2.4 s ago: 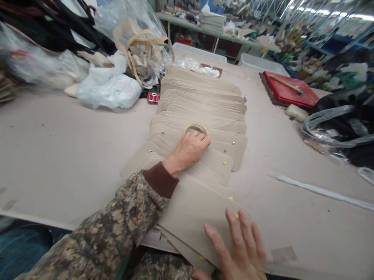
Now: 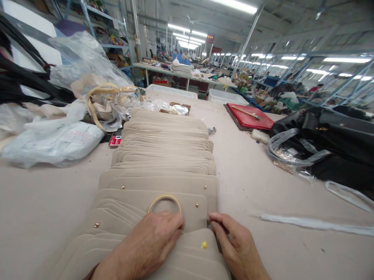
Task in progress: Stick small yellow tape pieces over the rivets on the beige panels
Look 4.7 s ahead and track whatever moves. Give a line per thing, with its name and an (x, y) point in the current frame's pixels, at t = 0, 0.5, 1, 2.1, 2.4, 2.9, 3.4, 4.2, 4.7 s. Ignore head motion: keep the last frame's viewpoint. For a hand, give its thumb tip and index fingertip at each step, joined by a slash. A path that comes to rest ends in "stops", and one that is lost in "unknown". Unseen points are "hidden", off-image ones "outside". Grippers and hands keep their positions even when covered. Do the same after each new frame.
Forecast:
yellow tape roll: (165, 210) (167, 210) (178, 195) (177, 202) (180, 204) (178, 206) (177, 207) (179, 210) (179, 194)
fanned stack of beige panels: (155, 255) (154, 271) stops
small yellow tape piece: hidden hidden hidden (197, 213) (202, 214) (203, 221) (200, 220) (203, 217) hidden
left hand: (177, 231)/(179, 238) (178, 229)/(182, 234) (190, 215)/(199, 210) (191, 217)/(192, 227) (197, 222)/(195, 230) (190, 224)/(191, 230) (187, 226)/(191, 230) (186, 231)/(190, 237) (198, 212)/(201, 207)
right hand: (216, 224)/(209, 221) (207, 210)/(207, 203) (225, 215)/(220, 208) (203, 218)/(199, 222) (201, 217)/(202, 224) (205, 220)/(204, 223) (202, 221)/(201, 226) (204, 219)/(202, 224) (202, 230)/(200, 236)

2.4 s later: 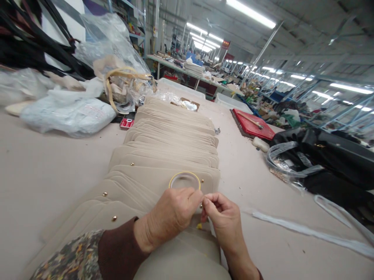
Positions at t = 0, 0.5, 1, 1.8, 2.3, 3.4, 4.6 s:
yellow tape roll: (185, 185) (180, 190) (178, 191) (181, 193) (184, 178) (183, 188) (175, 187)
small yellow tape piece: (203, 197) (201, 206) (198, 205) (201, 203) hidden hidden hidden
left hand: (199, 201)/(196, 209) (189, 207)/(190, 212) (187, 208)/(189, 212) (186, 211)/(188, 218) (200, 195)/(202, 192) (193, 203)/(195, 213) (185, 201)/(188, 205)
right hand: (202, 199)/(202, 206) (203, 205)/(202, 209) (200, 206)/(198, 211) (201, 205)/(199, 209) (199, 214)/(196, 219) (203, 197)/(201, 204) (205, 199)/(201, 197)

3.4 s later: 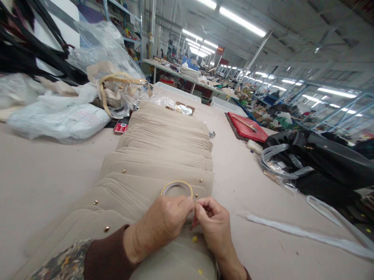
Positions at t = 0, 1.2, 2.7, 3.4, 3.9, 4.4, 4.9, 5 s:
small yellow tape piece: hidden hidden (193, 207) (202, 201) (195, 209) (198, 208) hidden hidden
left hand: (186, 209)/(188, 219) (179, 207)/(183, 211) (189, 209)/(187, 216) (185, 207)/(185, 214) (183, 208)/(185, 213) (181, 208)/(185, 212) (186, 209)/(186, 214) (187, 205)/(187, 211)
right hand: (197, 203)/(196, 210) (199, 204)/(196, 203) (200, 211)/(194, 214) (203, 199)/(202, 204) (198, 209)/(196, 214) (200, 212)/(198, 215) (196, 215)/(196, 225) (196, 218)/(197, 230)

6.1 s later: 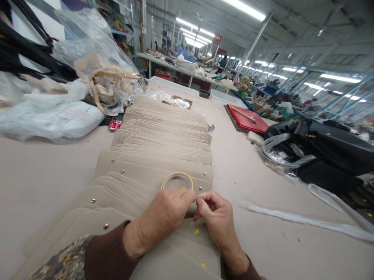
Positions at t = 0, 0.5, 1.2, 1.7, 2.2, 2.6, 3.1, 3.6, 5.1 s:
yellow tape roll: (177, 185) (173, 185) (172, 187) (172, 187) (169, 180) (177, 186) (180, 190) (186, 192) (176, 186)
small yellow tape piece: (196, 198) (199, 190) (198, 191) (197, 189) (197, 201) (196, 213) hidden hidden hidden
small yellow tape piece: hidden hidden hidden hidden hidden hidden (193, 200) (204, 197) (197, 197)
left hand: (191, 201)/(189, 209) (185, 200)/(186, 203) (181, 200)/(184, 204) (181, 200)/(185, 203) (180, 193)/(181, 199) (187, 199)/(195, 196) (190, 206)/(197, 197) (195, 209)/(196, 217) (188, 200)/(187, 203)
right hand: (196, 199)/(196, 205) (201, 191)/(200, 195) (202, 197)/(201, 197) (198, 190)/(197, 193) (197, 203)/(194, 206) (199, 208)/(195, 212) (200, 204)/(195, 208) (204, 196)/(204, 202) (200, 198)/(199, 205)

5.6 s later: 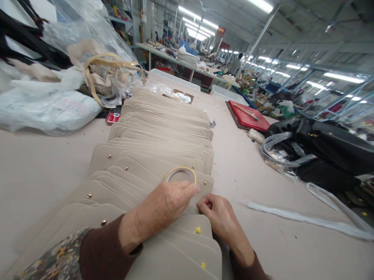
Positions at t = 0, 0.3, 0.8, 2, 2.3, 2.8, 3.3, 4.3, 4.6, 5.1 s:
yellow tape roll: (181, 180) (182, 185) (183, 183) (175, 178) (176, 179) (169, 180) (161, 167) (163, 178) (167, 184) (169, 184)
small yellow tape piece: hidden (196, 195) (198, 197) (203, 182) (203, 183) hidden hidden (185, 210) stops
left hand: (190, 195)/(195, 197) (194, 200)/(205, 184) (193, 201)/(195, 204) (183, 192)/(187, 196) (183, 193)/(187, 197) (178, 192)/(182, 195) (173, 179)/(174, 182) (173, 188)/(180, 190) (178, 195)/(190, 178) (177, 198)/(183, 198)
right hand: (202, 205)/(202, 213) (208, 196)/(204, 192) (205, 201)/(200, 205) (206, 183)/(208, 182) (206, 186)/(203, 188) (198, 192)/(197, 196) (192, 178)/(194, 171) (202, 177)/(201, 171) (193, 196)/(187, 190) (191, 197)/(185, 203)

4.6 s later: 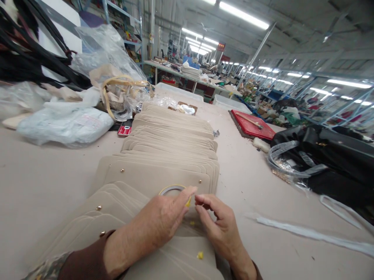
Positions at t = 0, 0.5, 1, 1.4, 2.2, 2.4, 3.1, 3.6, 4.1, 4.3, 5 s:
yellow tape roll: (174, 196) (177, 196) (181, 200) (172, 195) (170, 195) (170, 195) (176, 196) (175, 194) (171, 191) stops
small yellow tape piece: (189, 203) (191, 207) (204, 200) (196, 206) (196, 205) (195, 204) (192, 224) stops
small yellow tape piece: hidden hidden hidden hidden hidden hidden (190, 206) (192, 207) (200, 195) (198, 194) (197, 194)
left hand: (185, 208)/(196, 191) (184, 211)/(190, 211) (190, 215)/(190, 226) (182, 212)/(184, 215) (180, 211)/(183, 213) (180, 211)/(184, 215) (187, 212)/(197, 193) (185, 211)/(187, 217) (182, 206)/(184, 212) stops
right hand: (201, 209)/(194, 203) (198, 210)/(193, 216) (203, 201)/(203, 205) (199, 207)/(197, 212) (200, 208)/(197, 211) (198, 204)/(196, 209) (200, 210)/(196, 204) (199, 211)/(193, 215) (202, 195)/(201, 197) (200, 195)/(198, 198) (200, 198)/(197, 196)

